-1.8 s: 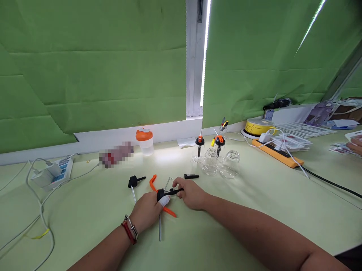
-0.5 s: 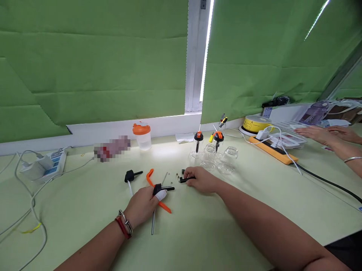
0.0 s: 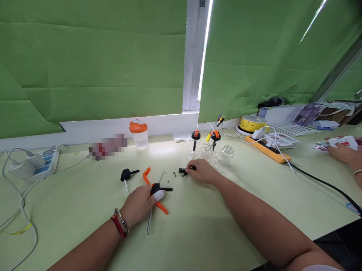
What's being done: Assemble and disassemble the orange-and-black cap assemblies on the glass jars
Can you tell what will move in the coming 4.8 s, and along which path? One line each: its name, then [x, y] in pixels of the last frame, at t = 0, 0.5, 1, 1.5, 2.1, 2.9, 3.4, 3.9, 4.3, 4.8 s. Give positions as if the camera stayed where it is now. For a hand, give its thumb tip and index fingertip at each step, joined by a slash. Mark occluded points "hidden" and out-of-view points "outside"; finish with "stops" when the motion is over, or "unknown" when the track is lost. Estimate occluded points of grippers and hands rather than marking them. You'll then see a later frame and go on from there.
black pump head with metal spout: [155, 188] [156, 188] [156, 188] [155, 188] [156, 188] [160, 193] [164, 203] [168, 214] [167, 211] [170, 218]
orange lever: [162, 207] [162, 207] [162, 207] [162, 208] [162, 208] [159, 216] [157, 227] [151, 241] [150, 240] [147, 246]
thin metal rod: [165, 187] [165, 186] [165, 186] [165, 186] [165, 186] [169, 192] [162, 191] [168, 197] [167, 196] [159, 180]
left hand: [162, 190]/[151, 199] [162, 191]/[151, 200] [163, 190]/[153, 200] [163, 191]/[152, 200] [163, 191]/[151, 200] [164, 198]/[156, 204] [164, 215]/[161, 211] [160, 227]/[160, 220] [157, 227]/[160, 220] [158, 232]/[161, 226]
right hand: [188, 170]/[188, 172] [192, 165]/[194, 169] [188, 181]/[187, 178] [185, 179]/[185, 174] [186, 178]/[186, 175] [175, 195]/[178, 198] [173, 200]/[172, 200] [166, 192]/[170, 193] [163, 190]/[166, 190] [164, 177]/[165, 180]

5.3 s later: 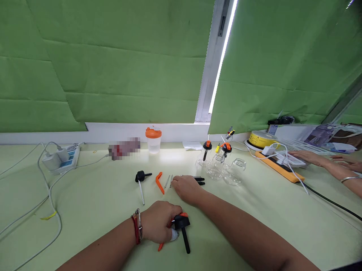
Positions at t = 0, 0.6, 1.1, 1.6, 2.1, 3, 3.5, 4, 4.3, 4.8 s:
black pump head with metal spout: [182, 221] [180, 199] [196, 178] [190, 186] [182, 209] [131, 180] stops
black pump head with metal spout: [227, 148] [227, 148] [227, 148] [227, 148] [227, 148] [227, 148] [226, 146] [223, 143] [180, 202] [163, 189]
black pump head with metal spout: [140, 176] [140, 176] [139, 174] [133, 179] [133, 179] [121, 174] [121, 175] stops
orange lever: [161, 246] [172, 219] [160, 185] [161, 184] [163, 178] stops
orange lever: [228, 146] [228, 146] [228, 146] [228, 146] [228, 146] [228, 146] [228, 145] [227, 144] [179, 201] [176, 190]
black plastic tube: [225, 157] [225, 157] [225, 157] [225, 157] [225, 157] [225, 158] [225, 158] [214, 157] [196, 180] [164, 221]
clear glass jar: [225, 165] [225, 165] [225, 165] [225, 165] [225, 165] [225, 165] [225, 165] [212, 159] [180, 236] [163, 231]
small metal nozzle tip: hidden hidden hidden hidden hidden hidden hidden hidden [184, 167] [188, 180]
left hand: [172, 235]/[174, 228] [181, 210]/[176, 205] [155, 179]/[148, 172] [158, 183]/[155, 182] [184, 218]/[191, 196] [126, 171]/[123, 174] [130, 167]/[124, 162] [163, 188]/[164, 173] [184, 219]/[180, 179] [169, 192]/[174, 189]
right hand: [177, 187]/[176, 189] [184, 205]/[186, 210] [200, 183]/[197, 188] [194, 193]/[194, 198] [185, 210]/[186, 218] [219, 156]/[216, 155] [225, 150]/[222, 146] [220, 149]/[218, 138] [178, 209]/[176, 199] [190, 173]/[194, 188]

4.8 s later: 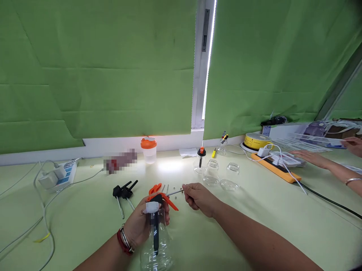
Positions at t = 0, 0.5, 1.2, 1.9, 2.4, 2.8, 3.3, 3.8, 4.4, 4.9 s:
orange lever: [169, 201] [171, 207] [171, 207] [170, 207] [171, 206] [169, 203] [165, 197] [163, 191] [158, 186] [156, 185]
black plastic tube: [156, 235] [160, 237] [158, 236] [158, 236] [158, 235] [158, 233] [157, 228] [162, 221] [174, 202] [173, 201]
clear glass jar: [156, 246] [160, 243] [159, 243] [159, 243] [160, 241] [159, 239] [159, 234] [164, 224] [177, 204] [176, 201]
small metal nozzle tip: [182, 190] [182, 194] [182, 194] [182, 194] [184, 193] [182, 194] [177, 198] hidden hidden hidden
left hand: [161, 205]/[167, 201] [165, 200]/[166, 207] [165, 199]/[165, 206] [164, 199]/[165, 204] [165, 198]/[164, 205] [162, 196]/[163, 203] [157, 193]/[160, 197] [155, 189]/[160, 194] [158, 190]/[159, 201] [155, 188]/[154, 202]
right hand: [184, 183]/[189, 198] [180, 192]/[184, 196] [181, 191]/[184, 197] [183, 192]/[183, 192] [185, 195]/[183, 196] [185, 195]/[181, 197] [185, 199]/[179, 201] [179, 199]/[179, 204] [185, 190]/[180, 196] [188, 193]/[181, 182]

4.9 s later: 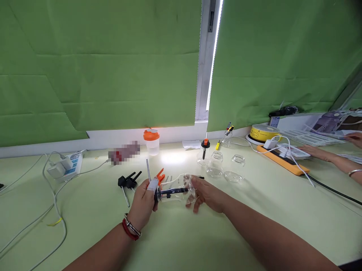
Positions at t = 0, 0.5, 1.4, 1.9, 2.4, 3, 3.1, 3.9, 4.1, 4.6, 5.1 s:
black pump head with metal spout: [156, 195] [156, 195] [158, 196] [156, 192] [158, 195] [171, 189] [170, 193] [168, 192] stops
orange lever: [159, 175] [161, 176] [163, 176] [157, 174] [160, 176] [175, 211] [177, 214] [175, 208] stops
black plastic tube: [176, 191] [177, 195] [180, 194] [176, 184] [180, 187] [187, 189] [186, 191] [179, 189] stops
clear glass jar: [179, 191] [180, 195] [209, 206] [231, 182] [231, 175] stops
thin metal rod: hidden hidden [166, 199] [164, 192] [167, 196] [179, 185] [178, 189] [173, 188] stops
left hand: [158, 179]/[158, 192] [159, 181]/[159, 192] [162, 182]/[162, 197] [158, 183]/[159, 192] [161, 181]/[164, 193] [172, 194]/[171, 191] [177, 202]/[175, 198] [171, 195]/[166, 202] stops
right hand: [192, 184]/[184, 174] [188, 199]/[181, 182] [216, 212]/[210, 209] [228, 194]/[234, 181] [224, 196]/[225, 182] [190, 185]/[190, 197] [186, 187]/[188, 198] [181, 191]/[177, 186] stops

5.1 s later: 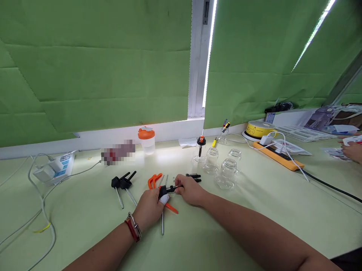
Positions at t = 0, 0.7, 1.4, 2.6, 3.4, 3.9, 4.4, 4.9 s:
orange lever: [171, 208] [171, 207] [171, 207] [171, 208] [171, 219] stops
black plastic tube: [175, 188] [174, 188] [175, 188] [176, 187] [203, 185] [195, 180] [195, 188] [191, 186]
thin metal rod: [169, 188] [168, 188] [168, 188] [169, 188] [174, 193] stops
left hand: [166, 195]/[162, 203] [166, 195]/[162, 203] [166, 194]/[162, 203] [165, 195]/[161, 203] [169, 203]/[163, 207] stops
right hand: [177, 191]/[175, 187] [176, 190]/[175, 185] [177, 190]/[175, 186] [178, 190]/[176, 186] [205, 187]/[204, 187] [202, 181]/[199, 181] [196, 188]/[196, 188] [195, 188]/[193, 186]

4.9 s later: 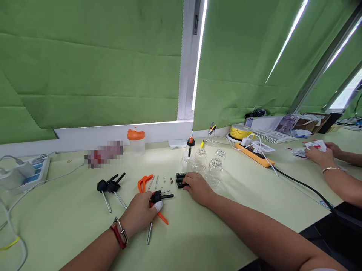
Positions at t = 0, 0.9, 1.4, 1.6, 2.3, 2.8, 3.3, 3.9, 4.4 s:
black pump head with metal spout: [156, 196] [160, 205] [166, 214] [162, 209] [166, 216] [166, 214] [166, 214] [166, 214] [165, 206]
orange lever: [162, 218] [159, 231] [154, 222] [149, 234] [149, 243] [150, 242] [150, 242] [150, 242] [153, 233]
thin metal rod: [166, 192] [167, 201] [161, 201] [158, 194] [151, 183] [150, 182] [153, 181] [158, 185] [161, 183]
left hand: [161, 202]/[155, 207] [160, 214]/[158, 217] [156, 225]/[162, 220] [153, 222]/[159, 218] [157, 228]/[156, 225] [159, 225]/[156, 223] [158, 225]/[155, 223] [159, 225]/[156, 223] [161, 217]/[159, 216]
right hand: [185, 187]/[183, 185] [168, 204]/[170, 204] [161, 202]/[163, 202] [159, 198]/[159, 197] [155, 186]/[156, 188] [156, 183]/[157, 184] [157, 182]/[159, 184] [158, 184]/[156, 187] [165, 178]/[167, 189]

